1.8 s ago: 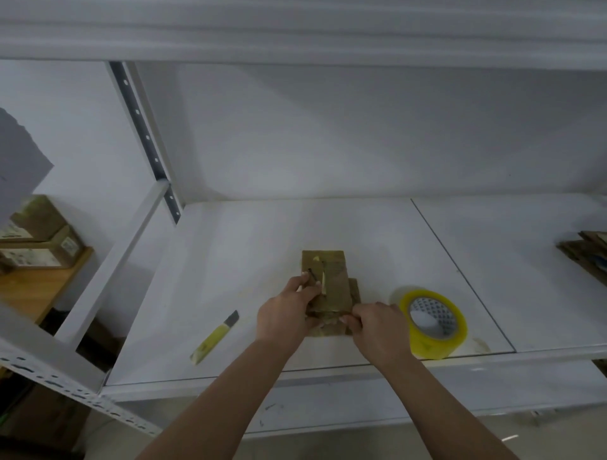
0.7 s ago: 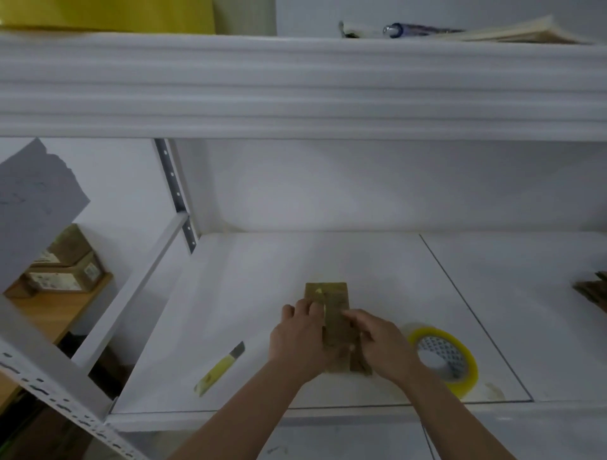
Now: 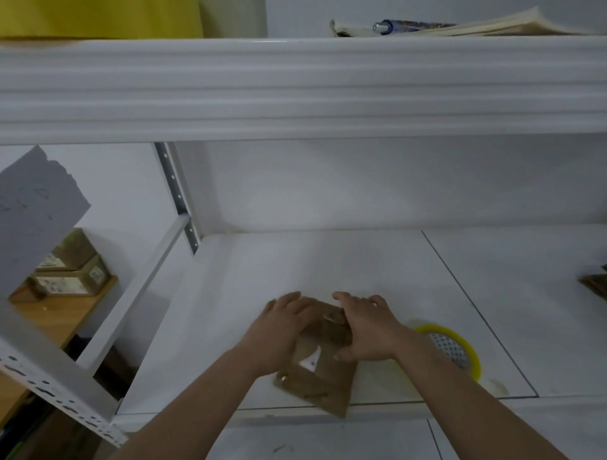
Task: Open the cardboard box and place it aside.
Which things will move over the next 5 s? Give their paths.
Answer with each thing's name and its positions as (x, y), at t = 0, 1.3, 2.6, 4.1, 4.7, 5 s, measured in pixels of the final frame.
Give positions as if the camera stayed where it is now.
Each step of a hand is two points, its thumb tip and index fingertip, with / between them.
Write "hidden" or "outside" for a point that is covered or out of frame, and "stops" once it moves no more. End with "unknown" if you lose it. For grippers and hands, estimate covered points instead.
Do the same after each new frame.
small narrow cardboard box: (321, 356) (317, 326) (319, 326) (320, 325) (320, 324) (325, 306)
left hand: (291, 329)/(322, 302) (308, 354)/(290, 358) (316, 349)/(325, 308) (316, 349)/(326, 310) (358, 335)/(330, 291) (328, 298)/(315, 270)
right hand: (331, 350)/(332, 289) (317, 344)/(322, 306) (329, 342)/(335, 300) (328, 347)/(355, 352) (375, 346)/(364, 337) (365, 327)/(362, 328)

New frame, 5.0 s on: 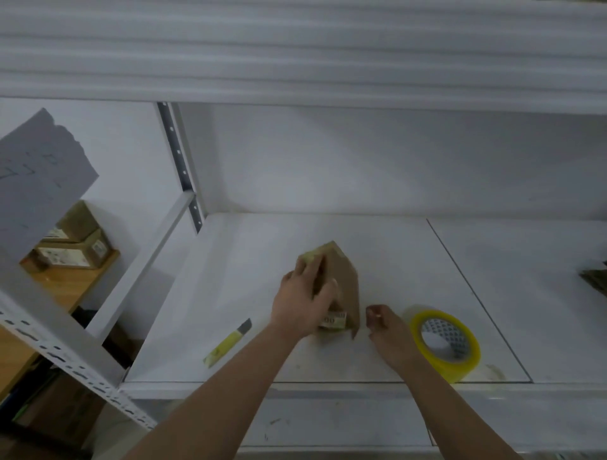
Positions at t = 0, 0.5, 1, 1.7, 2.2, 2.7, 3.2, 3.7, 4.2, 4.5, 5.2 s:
small narrow cardboard box: (332, 287) (340, 307) (333, 319) (332, 317) (333, 315) (335, 305) (247, 252) (233, 229) stops
left hand: (336, 279)/(323, 252) (294, 283)/(294, 269) (296, 294)/(309, 262) (319, 324)/(319, 264) (330, 351)/(322, 278) (340, 351)/(337, 330) (233, 273)/(243, 269) (217, 249)/(225, 227) (292, 247)/(295, 233) (369, 268)/(371, 253) outside
right hand: (368, 310)/(365, 311) (375, 285)/(380, 270) (363, 328)/(351, 309) (339, 325)/(338, 318) (333, 350)/(353, 271) (348, 283)/(357, 271) (314, 258)/(318, 266) (300, 265)/(314, 261) (339, 285)/(344, 267) (406, 307)/(413, 287) outside

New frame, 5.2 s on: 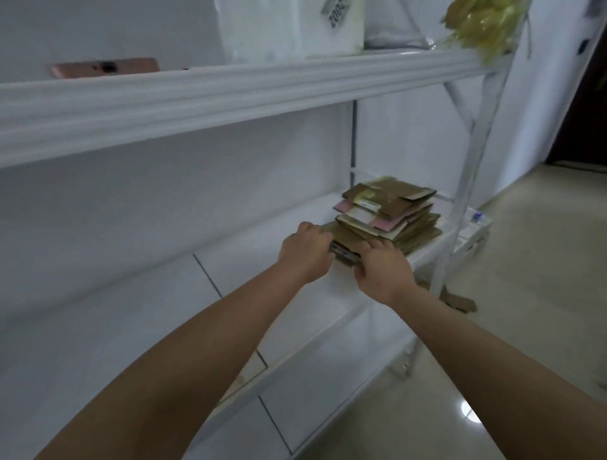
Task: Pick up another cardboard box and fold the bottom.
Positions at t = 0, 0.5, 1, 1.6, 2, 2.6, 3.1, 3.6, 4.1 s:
cardboard box with white and blue label: (389, 195) (389, 195) (390, 202) (387, 188) (332, 196) (207, 262) (75, 345) (44, 404) (50, 403)
left hand: (329, 249)/(326, 239) (374, 219)/(373, 195) (366, 214)/(385, 183) (361, 193)/(383, 169) (299, 213)/(324, 189) (125, 296)/(152, 259) outside outside outside
right hand: (355, 265)/(357, 248) (409, 236)/(411, 223) (397, 228)/(401, 211) (393, 232)/(400, 216) (380, 232)/(388, 213) (255, 274)/(257, 231) (91, 333)/(86, 317) (33, 343)/(36, 363) outside/(18, 355)

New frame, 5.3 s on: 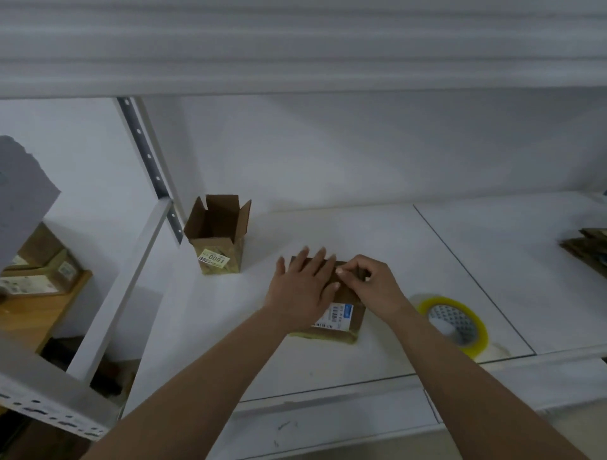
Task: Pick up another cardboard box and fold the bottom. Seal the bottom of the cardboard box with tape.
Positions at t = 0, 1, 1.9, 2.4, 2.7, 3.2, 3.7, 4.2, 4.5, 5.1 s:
yellow tape roll: (451, 327) (443, 315) (352, 264) (341, 270) (344, 250) (373, 267) (348, 265) (340, 265) stops
left hand: (336, 279)/(334, 252) (335, 282)/(333, 254) (313, 252)/(334, 263) (304, 240)/(314, 231) (298, 241)/(317, 241) (294, 242)/(317, 250) (277, 256)/(291, 249) (291, 271)/(310, 278) (292, 273)/(314, 288) (295, 265)/(299, 296)
right hand: (338, 268)/(338, 275) (423, 293)/(428, 267) (319, 248)/(323, 225) (327, 298)/(320, 241) (326, 233)/(329, 226) (327, 230)/(347, 239) (314, 226)/(325, 240) (303, 227)/(324, 241) stops

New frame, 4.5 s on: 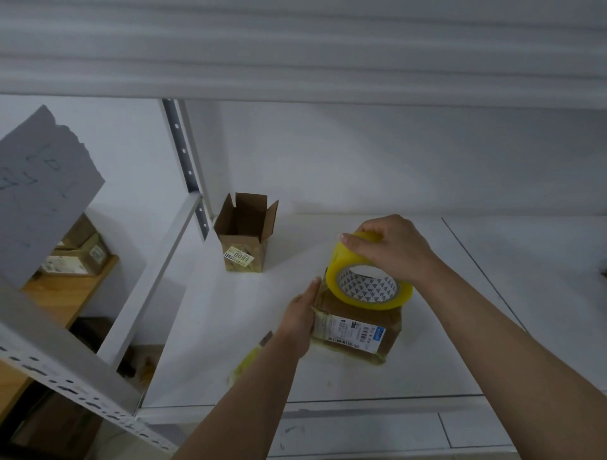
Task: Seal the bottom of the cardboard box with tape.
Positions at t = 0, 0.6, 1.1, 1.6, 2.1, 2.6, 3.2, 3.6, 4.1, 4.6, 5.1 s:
yellow tape roll: (369, 275) (368, 277) (367, 278) (368, 277) (366, 276) (410, 291) (411, 286) (476, 320) (440, 348) (425, 350) (419, 347)
yellow utility knife: (249, 359) (249, 359) (249, 359) (249, 359) (249, 359) (249, 359) (249, 359) (249, 359) (249, 359) (249, 359) (292, 309)
left hand: (316, 278)/(337, 295) (321, 270)/(321, 302) (312, 288)/(320, 301) (332, 300)/(327, 258) (358, 334)/(352, 266) (351, 330)/(351, 272) (377, 339)/(373, 272) (374, 335)/(369, 274) (374, 336)/(376, 272) (310, 252)/(304, 247) (254, 344)/(254, 341)
right hand: (337, 231)/(352, 247) (338, 233)/(353, 250) (336, 234)/(348, 248) (343, 230)/(352, 250) (365, 233)/(356, 245) (373, 247)/(399, 266) (405, 237)/(404, 266) (436, 276)/(458, 298) (397, 305)/(425, 324) (393, 304)/(419, 331) (390, 298)/(414, 328)

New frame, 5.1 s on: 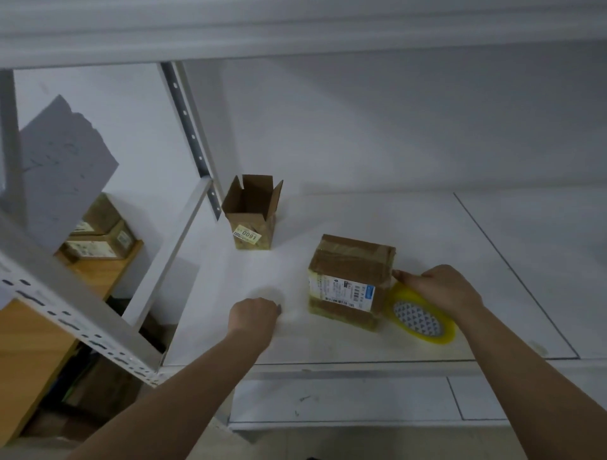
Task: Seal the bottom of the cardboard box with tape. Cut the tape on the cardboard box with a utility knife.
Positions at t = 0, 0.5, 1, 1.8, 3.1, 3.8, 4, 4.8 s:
cardboard box with white and blue label: (350, 281) (350, 281) (350, 283) (349, 283) (345, 280) (357, 280) (350, 281) (338, 276)
yellow tape roll: (418, 314) (420, 313) (439, 321) (466, 330) (454, 344) (497, 339) (475, 330) (455, 304)
yellow utility knife: (295, 279) (341, 218) (389, 253) (401, 270) (402, 274) (404, 255) (384, 244) (364, 278)
left hand: (262, 312)/(262, 311) (349, 205)/(351, 231) (397, 244)/(390, 270) (408, 262)/(395, 263) (404, 266)/(395, 270) (407, 245)/(392, 266) (390, 237)/(376, 253) (356, 303)/(378, 271)
right hand: (390, 268)/(414, 297) (401, 270)/(419, 298) (413, 285)/(414, 283) (436, 279)/(432, 282) (434, 292)/(430, 294) (485, 286)/(474, 292) (467, 278)/(457, 283) (449, 254)/(440, 257)

